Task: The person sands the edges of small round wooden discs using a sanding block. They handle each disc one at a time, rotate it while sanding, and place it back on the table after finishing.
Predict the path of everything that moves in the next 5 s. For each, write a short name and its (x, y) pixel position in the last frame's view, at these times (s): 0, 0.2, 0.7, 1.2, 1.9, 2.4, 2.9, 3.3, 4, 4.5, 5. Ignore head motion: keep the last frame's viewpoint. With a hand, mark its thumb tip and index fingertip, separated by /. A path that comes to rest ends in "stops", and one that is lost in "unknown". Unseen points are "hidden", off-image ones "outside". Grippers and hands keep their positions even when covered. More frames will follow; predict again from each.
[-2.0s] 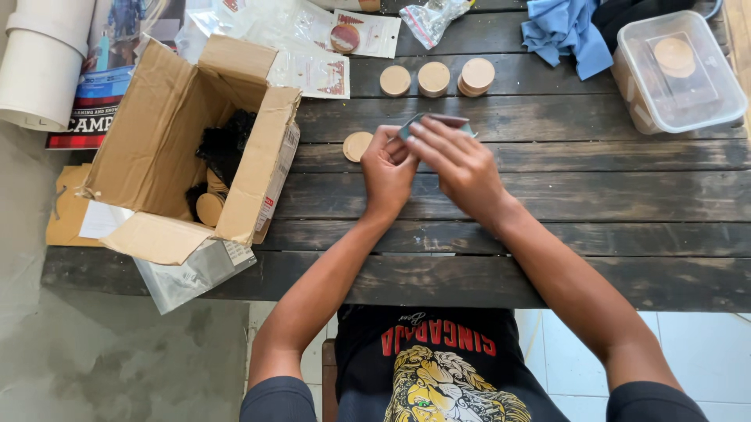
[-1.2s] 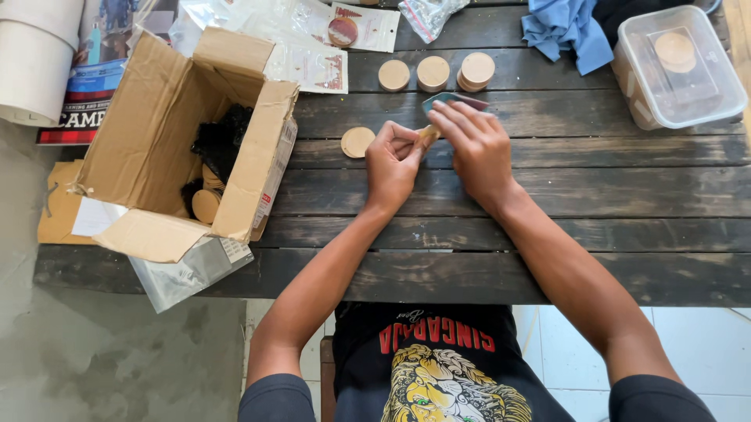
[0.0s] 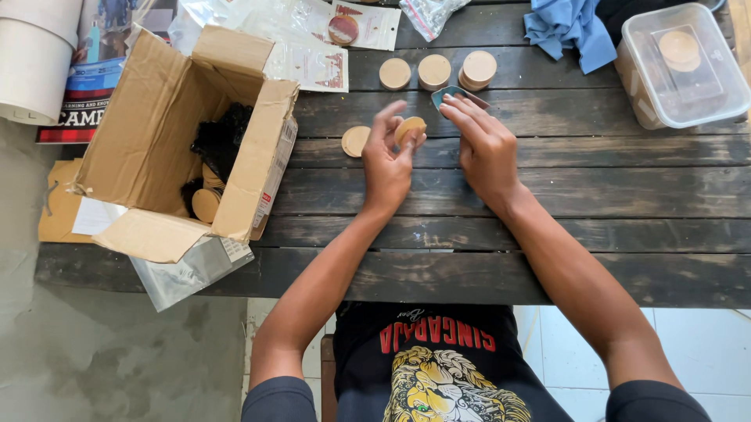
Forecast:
folded blue-backed sandpaper: (455, 100) (434, 117) (422, 130) (423, 127) (452, 102) (437, 109) (426, 117) (454, 97) (430, 115) (435, 107) (443, 102)
left hand: (417, 128)/(403, 108) (420, 134)/(417, 132) (413, 139)/(412, 142) (413, 138)/(411, 139) (422, 131)/(413, 128) (420, 135)/(411, 138) (417, 133)/(408, 137) (422, 130)/(407, 122) (416, 132)/(405, 138) (418, 130)/(406, 135) (417, 128)/(398, 125)
right hand: (462, 118)/(439, 108) (440, 135)/(414, 132) (431, 153)/(401, 149) (431, 152)/(401, 144) (458, 122)/(432, 114) (442, 133)/(416, 123) (434, 145)/(407, 133) (468, 125)/(437, 106) (439, 137)/(410, 127) (443, 129)/(417, 119) (457, 127)/(429, 112)

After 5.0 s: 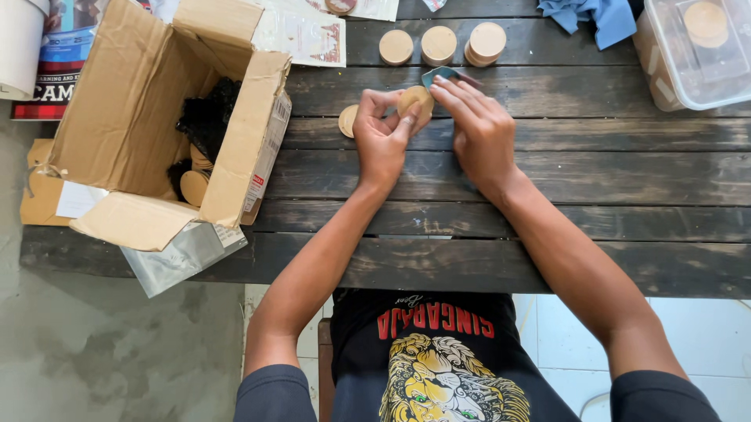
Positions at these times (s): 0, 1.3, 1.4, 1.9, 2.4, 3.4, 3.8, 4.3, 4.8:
folded blue-backed sandpaper: (447, 79) (439, 81) (451, 77) (458, 71) (471, 63) (538, 32) (530, 32) (525, 36) (518, 37)
round wooden disc: (414, 103) (415, 109) (421, 107) (419, 100) (421, 101) (428, 121) (399, 74) (396, 44) (396, 46)
left hand: (418, 106)/(398, 103) (426, 114)/(407, 121) (426, 113)/(404, 118) (419, 109)/(399, 109) (424, 112)/(403, 105) (444, 139)/(433, 102) (415, 79)/(394, 49) (409, 61)/(396, 30) (407, 63)/(394, 22)
right hand: (461, 105)/(432, 89) (446, 107)/(422, 94) (469, 114)/(435, 85) (472, 94)/(442, 80) (486, 92)/(455, 72) (541, 66)/(524, 40) (537, 63)/(520, 42) (531, 65)/(516, 44) (525, 66)/(511, 45)

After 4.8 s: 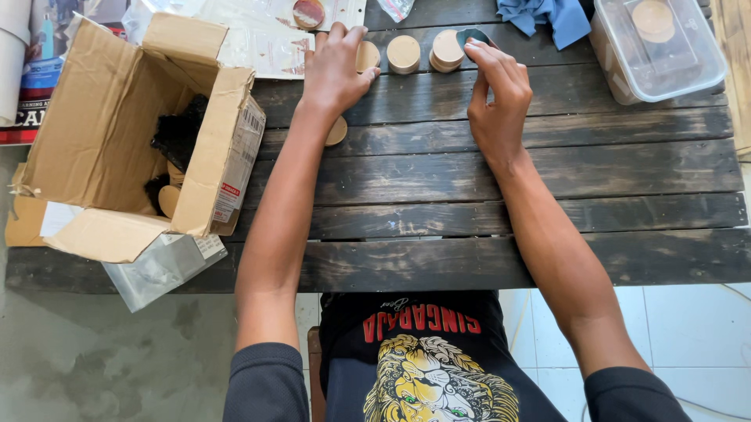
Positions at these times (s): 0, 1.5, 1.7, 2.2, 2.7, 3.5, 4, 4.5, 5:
folded blue-backed sandpaper: (472, 40) (469, 45) (462, 49) (408, 94) (428, 108) (409, 108) (407, 107) (402, 105) (399, 99)
round wooden disc: (333, 130) (331, 128) (331, 123) (374, 136) (380, 120) (381, 124) (372, 133) (373, 128) (383, 120)
left hand: (377, 70)/(362, 32) (346, 145)/(337, 100) (350, 136)/(337, 95) (382, 138)/(379, 105) (375, 126)/(371, 101) (379, 130)/(374, 115) (390, 137)/(385, 127) (365, 116)/(382, 111) (375, 122)/(376, 115)
right hand: (482, 67)/(465, 47) (480, 68)/(463, 53) (475, 72)/(457, 58) (429, 109)/(409, 86) (420, 116)/(424, 80) (406, 117)/(402, 103) (408, 116)/(402, 108) (407, 116)/(396, 108) (408, 114)/(384, 103)

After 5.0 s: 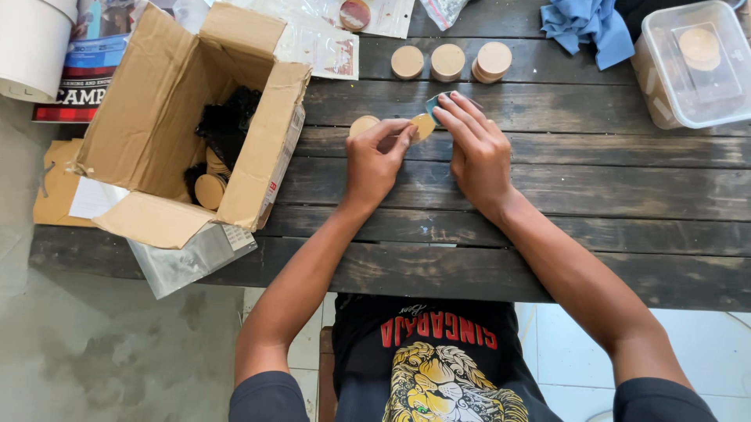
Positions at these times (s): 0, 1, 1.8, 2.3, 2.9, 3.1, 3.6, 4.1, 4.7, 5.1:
folded blue-backed sandpaper: (447, 108) (428, 129) (430, 129) (452, 102) (437, 114) (449, 102) (455, 102) (454, 102) (440, 107) (450, 102)
left hand: (415, 128)/(417, 122) (416, 139)/(414, 144) (415, 136)/(417, 144) (421, 132)/(416, 130) (422, 137)/(418, 138) stops
right hand: (454, 123)/(432, 111) (437, 141)/(412, 133) (439, 142)/(412, 134) (461, 117)/(439, 103) (444, 133)/(416, 125) (458, 119)/(433, 107) (462, 118)/(436, 105) (465, 118)/(438, 104) (451, 125)/(425, 115) (458, 120)/(434, 105)

